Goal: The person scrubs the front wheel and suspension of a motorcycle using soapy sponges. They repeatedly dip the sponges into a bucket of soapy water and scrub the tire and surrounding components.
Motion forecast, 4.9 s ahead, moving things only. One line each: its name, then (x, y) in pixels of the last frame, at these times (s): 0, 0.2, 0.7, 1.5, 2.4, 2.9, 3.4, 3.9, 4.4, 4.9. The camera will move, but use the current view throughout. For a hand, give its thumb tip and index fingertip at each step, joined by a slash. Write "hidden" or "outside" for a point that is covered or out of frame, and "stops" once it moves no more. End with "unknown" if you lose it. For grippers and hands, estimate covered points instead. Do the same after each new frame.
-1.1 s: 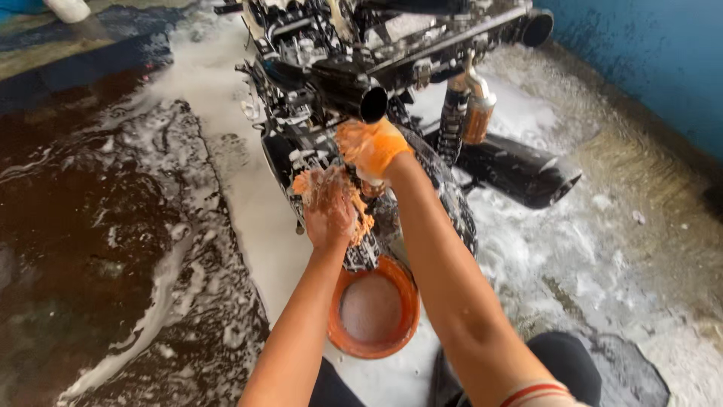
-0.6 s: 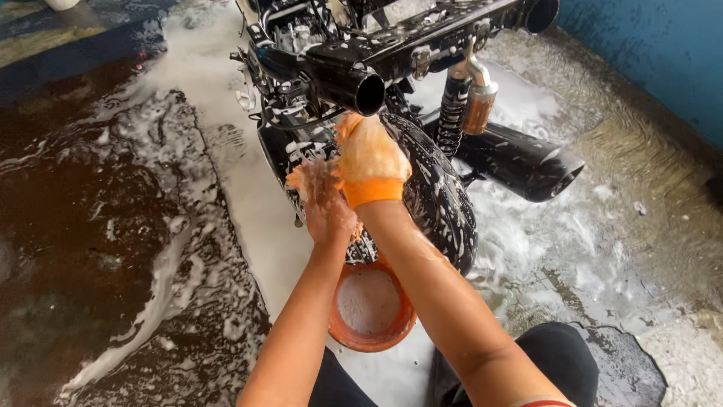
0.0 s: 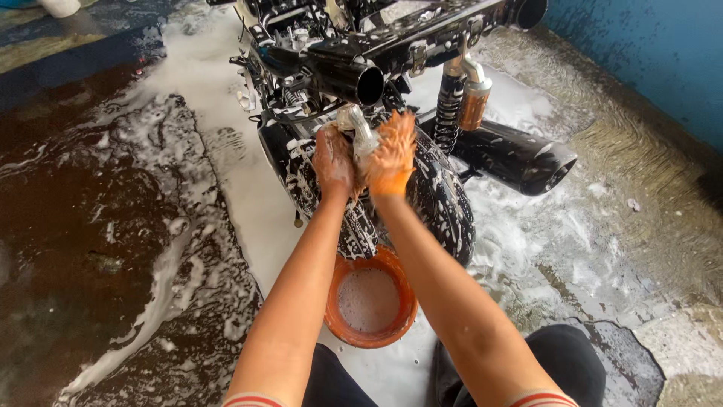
orange chenille wash mitt with cuff: (392, 153) (377, 175) (371, 151) (376, 150) (375, 155) (394, 220) (342, 210) (325, 184) (329, 196) (347, 218)
soapy orange shaggy sponge: (342, 156) hidden hidden hidden hidden (318, 162) (310, 190) (289, 169) (318, 235) (321, 241)
left hand: (327, 129)/(337, 130) (329, 125)/(339, 122) (335, 135)/(348, 130) (334, 127)/(342, 121) (356, 167)/(338, 133) (320, 171)/(299, 154) (308, 201)/(304, 181) (291, 182)/(279, 164) (318, 235)/(329, 226) (320, 227)/(334, 221)
right hand: (364, 151)/(374, 132) (373, 155)/(380, 131) (370, 125)/(369, 119) (342, 135)/(345, 124) (361, 129)/(358, 122) (392, 189)/(386, 177) (305, 206)/(305, 181) (298, 200)/(296, 174) (301, 198)/(302, 185) (322, 221)/(316, 206)

